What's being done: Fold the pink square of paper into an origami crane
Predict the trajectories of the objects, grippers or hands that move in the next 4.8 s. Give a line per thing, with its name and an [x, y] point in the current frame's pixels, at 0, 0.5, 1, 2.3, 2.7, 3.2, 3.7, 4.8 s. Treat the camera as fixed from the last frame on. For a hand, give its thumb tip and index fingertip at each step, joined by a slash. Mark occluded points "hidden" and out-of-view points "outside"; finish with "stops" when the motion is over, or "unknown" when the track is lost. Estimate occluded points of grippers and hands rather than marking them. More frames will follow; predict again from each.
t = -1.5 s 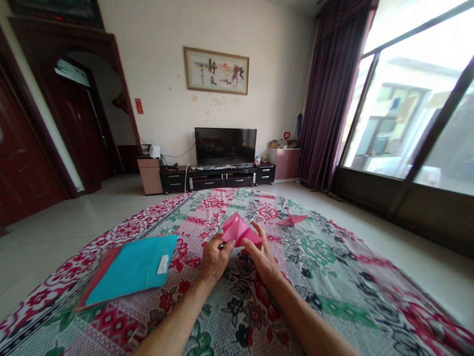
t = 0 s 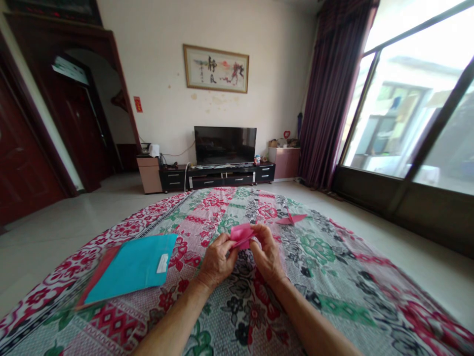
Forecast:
pink folded origami paper: [241, 235] [243, 238] [245, 235] [248, 243] [250, 248] [251, 246] [251, 239] [253, 243]
left hand: [236, 247]/[241, 247] [238, 247]/[243, 247] [239, 244]/[234, 225] [241, 243]/[243, 242] [243, 246]/[248, 244] [244, 244]/[243, 228] [240, 242]/[242, 239] [241, 241]/[242, 231]
right hand: [253, 241]/[252, 229] [254, 243]/[252, 236] [255, 235]/[255, 229] [255, 237]/[250, 229] [257, 236]/[251, 234] [255, 231]/[256, 232] [259, 227]/[260, 229] [258, 226]/[260, 227]

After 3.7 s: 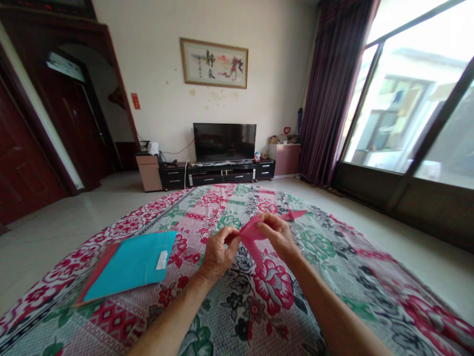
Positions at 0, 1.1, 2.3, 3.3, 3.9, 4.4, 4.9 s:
pink folded origami paper: [251, 235] [252, 239] [253, 246] [238, 220] [237, 221] stops
left hand: [240, 238]/[241, 235] [241, 237]/[241, 227] [246, 239]/[249, 235] [232, 229]/[230, 235] stops
right hand: [259, 223]/[259, 225] [258, 222]/[260, 223] [255, 226]/[256, 224] [240, 228]/[238, 229] [249, 226]/[246, 223] [255, 226]/[253, 218] [253, 230]/[252, 230]

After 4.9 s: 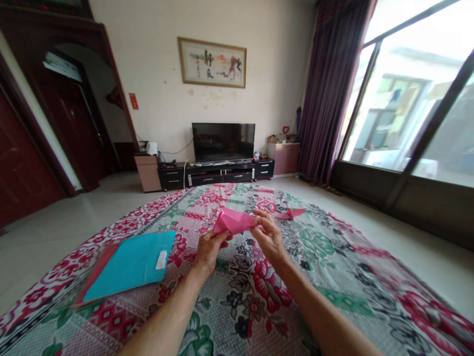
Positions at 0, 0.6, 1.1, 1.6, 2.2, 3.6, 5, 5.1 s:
pink folded origami paper: [234, 222] [234, 221] [235, 225] [233, 224] [239, 227] [244, 234] stops
left hand: [229, 230]/[230, 233] [229, 230]/[231, 232] [232, 233]/[234, 237] [230, 231]/[231, 236] [233, 235]/[231, 244] [239, 239]/[241, 240] stops

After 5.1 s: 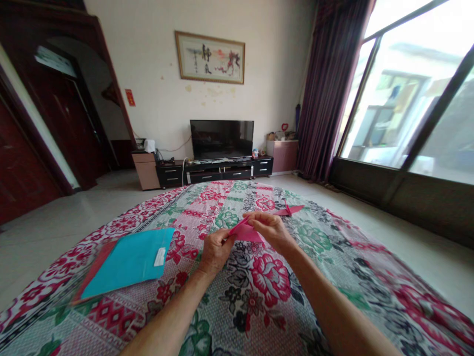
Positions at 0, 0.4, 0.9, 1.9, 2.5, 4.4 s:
pink folded origami paper: [244, 231] [245, 231] [246, 232] [230, 215] [233, 218] [233, 220]
left hand: [236, 234]/[238, 237] [238, 237]/[239, 242] [238, 236]/[239, 243] [224, 225]/[224, 228] [228, 227]/[226, 227] [229, 227]/[229, 223]
right hand: [250, 222]/[247, 224] [251, 220]/[250, 221] [254, 215]/[249, 216] [241, 225]/[239, 228] [249, 222]/[251, 218] unknown

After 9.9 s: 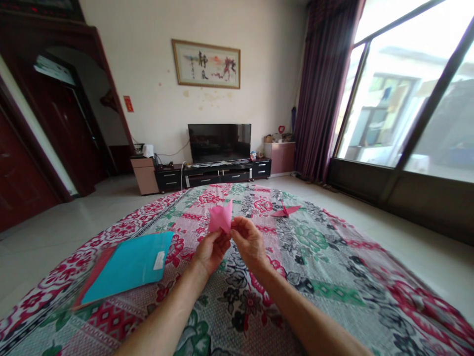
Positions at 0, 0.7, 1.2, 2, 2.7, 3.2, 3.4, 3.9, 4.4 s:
pink folded origami paper: [221, 218] [223, 217] [223, 219] [227, 221] stops
left hand: [223, 230]/[223, 229] [221, 231]/[223, 230] [225, 232]/[225, 231] [229, 233]/[231, 232] stops
right hand: [231, 230]/[234, 221] [228, 234]/[227, 223] [228, 235]/[226, 232] [236, 233]/[233, 236] [236, 230]/[231, 234] [237, 230]/[239, 224] [238, 232]/[231, 227] [232, 232]/[229, 230] [237, 229]/[231, 227]

